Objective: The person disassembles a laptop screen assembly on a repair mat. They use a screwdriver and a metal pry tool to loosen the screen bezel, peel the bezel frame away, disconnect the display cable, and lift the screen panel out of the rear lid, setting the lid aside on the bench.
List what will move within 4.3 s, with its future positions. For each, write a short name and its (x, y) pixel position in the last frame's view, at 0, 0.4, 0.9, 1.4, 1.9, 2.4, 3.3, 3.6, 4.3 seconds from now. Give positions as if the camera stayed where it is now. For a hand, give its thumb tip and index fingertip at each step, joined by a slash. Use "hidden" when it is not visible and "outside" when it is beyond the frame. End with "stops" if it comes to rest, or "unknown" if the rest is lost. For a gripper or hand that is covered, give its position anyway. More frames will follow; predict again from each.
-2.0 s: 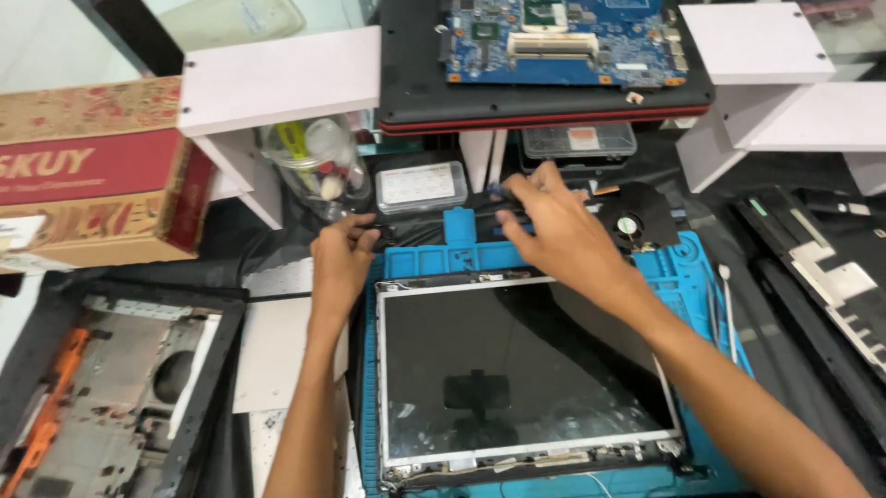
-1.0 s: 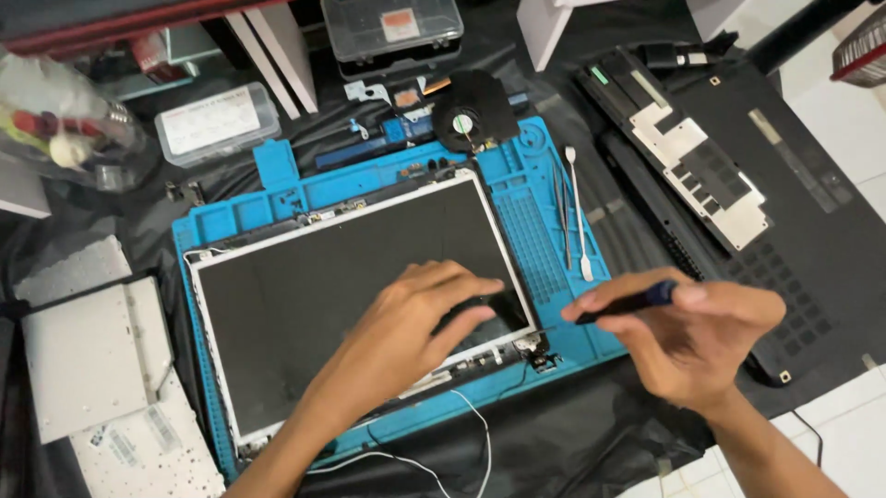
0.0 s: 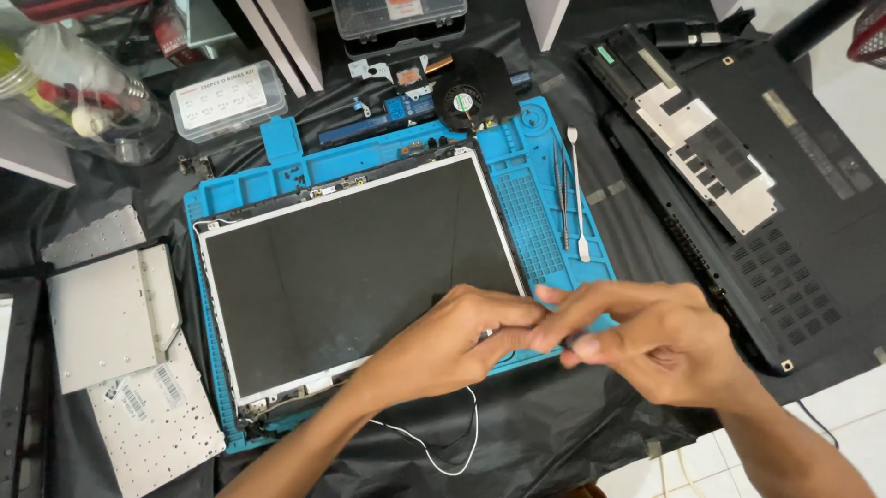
dark blue screwdriver: (570, 339) (566, 321) (556, 338) (556, 312) (610, 166) (534, 228) (532, 220) (532, 220) hidden
metal hinge with long bracket: (508, 242) (508, 242) (508, 242) (508, 242) (508, 242) (508, 242) (510, 273) (513, 291) (211, 250)
left hand: (540, 340)/(556, 326) (558, 358)/(549, 330) (561, 363)/(545, 319) (514, 358)/(521, 310) (511, 307)/(490, 297) (363, 217)/(357, 217) (334, 188)/(329, 176) (425, 253)/(418, 243) (363, 258)/(377, 257)
right hand: (579, 352)/(584, 341) (578, 348)/(590, 328) (575, 371)/(609, 328) (571, 326)/(580, 297) (604, 172)/(631, 134) (522, 234)/(518, 211) (563, 356)/(560, 332) (585, 343)/(583, 313) (434, 290)/(424, 267)

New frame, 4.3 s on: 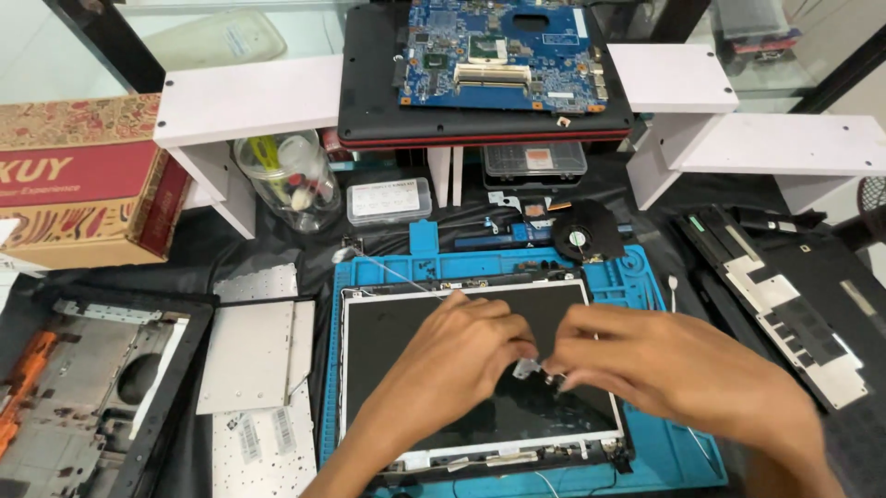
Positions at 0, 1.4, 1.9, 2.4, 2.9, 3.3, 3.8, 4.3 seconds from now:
metal hinge with long bracket: (464, 325) (459, 251) (442, 267) (448, 273) (489, 267) (503, 269) (486, 274) (496, 271)
left hand: (518, 351)/(524, 353) (498, 302)/(492, 292) (501, 297)/(492, 288) (505, 315)/(500, 287) (500, 316)/(496, 285) (497, 314)/(496, 286) (494, 317)/(495, 286) (499, 303)/(501, 288)
right hand: (575, 389)/(565, 369) (521, 335)/(513, 307) (506, 323)/(519, 298) (513, 323)/(524, 297) (513, 320)/(532, 293) (516, 317)/(534, 294) (509, 321)/(534, 297) (509, 313)/(528, 291)

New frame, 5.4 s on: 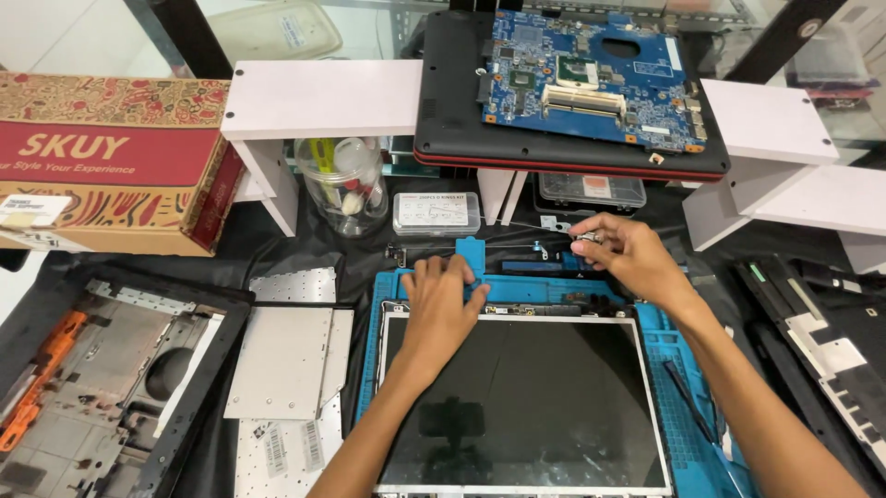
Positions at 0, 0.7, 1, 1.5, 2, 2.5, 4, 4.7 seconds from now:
metal hinge with long bracket: (561, 232) (642, 277) (624, 245) (425, 252) (406, 252) (419, 239) (454, 236) (454, 241)
left hand: (483, 287)/(466, 279) (471, 278)/(454, 252) (469, 283)/(455, 259) (374, 260)/(367, 257) (369, 264)/(357, 250) (354, 256)/(343, 245) (398, 256)/(399, 235) (384, 262)/(396, 251)
right hand: (576, 247)/(572, 237) (714, 252)/(711, 246) (629, 263)/(620, 245) (421, 250)/(419, 242) (400, 256)/(398, 237) (426, 240)/(426, 238) (501, 247)/(511, 224) (547, 256)/(542, 241)

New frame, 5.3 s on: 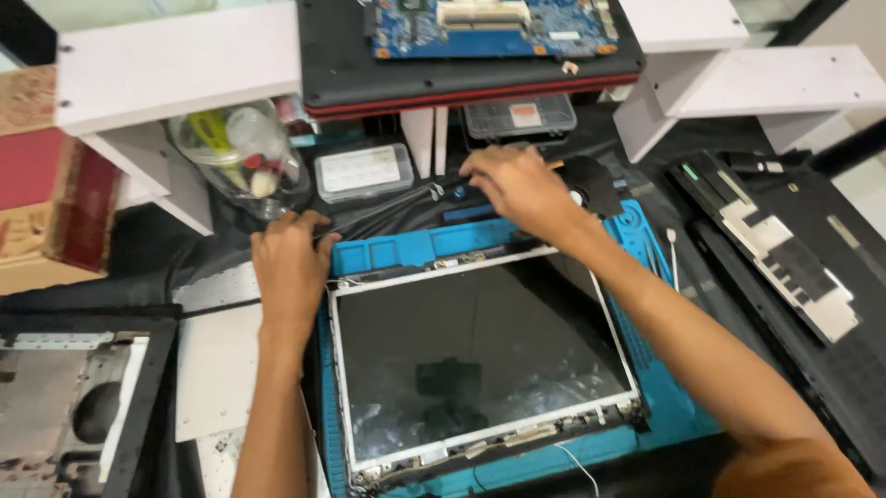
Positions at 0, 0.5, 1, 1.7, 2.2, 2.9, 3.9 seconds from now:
LCD screen panel: (479, 357) (479, 357) (479, 357) (471, 348) (485, 348) (489, 352) (503, 341)
black laptop rear lid: (480, 364) (480, 364) (480, 364) (473, 358) (487, 357) (484, 358) (504, 343)
metal hinge with long bracket: (381, 212) (362, 222) stops
left hand: (335, 235)/(323, 222) (390, 245)/(378, 225) (519, 404)/(528, 404) (495, 459)/(513, 444) (480, 465)/(515, 461) (386, 386)/(405, 385) (402, 342)/(389, 315)
right hand: (475, 184)/(472, 175) (652, 274)/(649, 261) (623, 315)/(618, 296) (471, 264)/(468, 249) (495, 267)/(498, 245) (560, 260)/(566, 264) (615, 303)/(588, 291)

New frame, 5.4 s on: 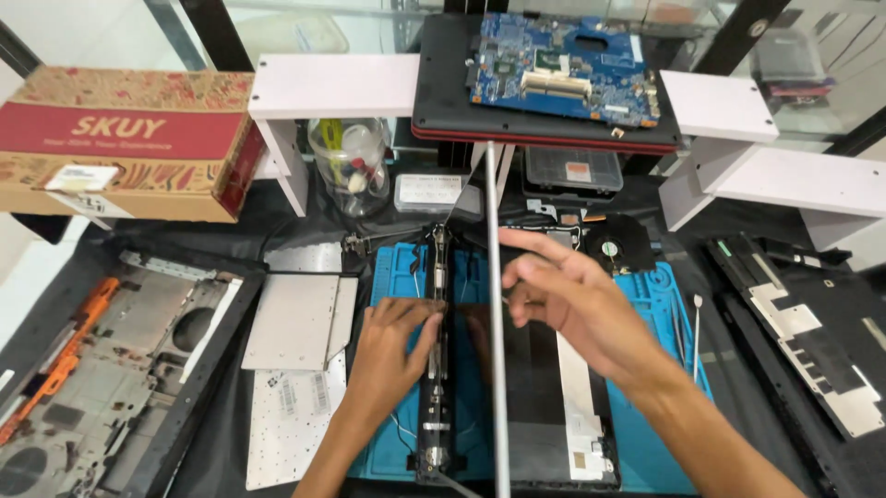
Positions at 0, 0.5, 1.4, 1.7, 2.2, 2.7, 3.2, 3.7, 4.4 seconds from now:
LCD screen panel: (496, 325) (378, 312) (360, 323) (362, 323) (351, 320) (327, 329) (346, 329) (439, 354) (439, 354)
display cable with yellow-taped connector: hidden (437, 337) (435, 344) (463, 333) (474, 335) (468, 338) hidden hidden hidden
left hand: (438, 321)/(439, 306) (364, 219)/(346, 252) (332, 266)/(331, 257) (332, 264)/(333, 254) (316, 255)/(325, 240) (297, 256)/(313, 231) (320, 299)/(333, 240) (552, 318)/(512, 293) (472, 495)/(468, 416)
right hand: (525, 265)/(494, 236) (454, 279)/(431, 265) (432, 369)/(446, 343) (453, 367)/(458, 353) (466, 334)/(460, 335) (461, 331)/(459, 336) (456, 353)/(426, 307) (466, 440)/(432, 393) (478, 352)/(459, 346)

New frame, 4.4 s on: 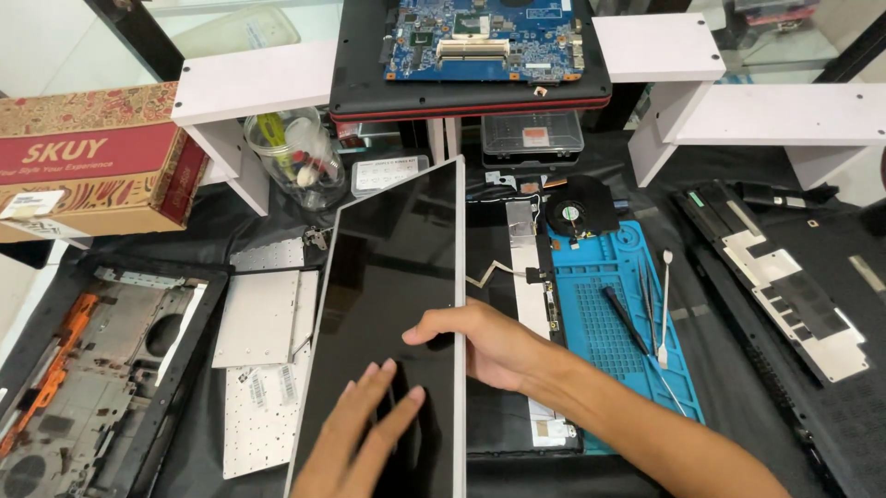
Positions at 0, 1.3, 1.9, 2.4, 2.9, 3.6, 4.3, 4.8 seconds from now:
LCD screen panel: (388, 339) (349, 323) (191, 396) (300, 456) (214, 430) (121, 412) (81, 418) (84, 419)
left hand: (418, 473)/(414, 397) outside/(274, 470) outside/(105, 474) (167, 480)/(194, 445) outside/(113, 468) (69, 387)/(53, 400) (21, 399)/(2, 398) (26, 406)/(8, 401)
right hand: (417, 333)/(403, 329) (378, 288)/(374, 260) (304, 278)/(302, 189) (260, 386)/(281, 390) (251, 334)/(263, 343) (180, 387)/(203, 362) (125, 402)/(171, 356) (132, 425)/(172, 363)

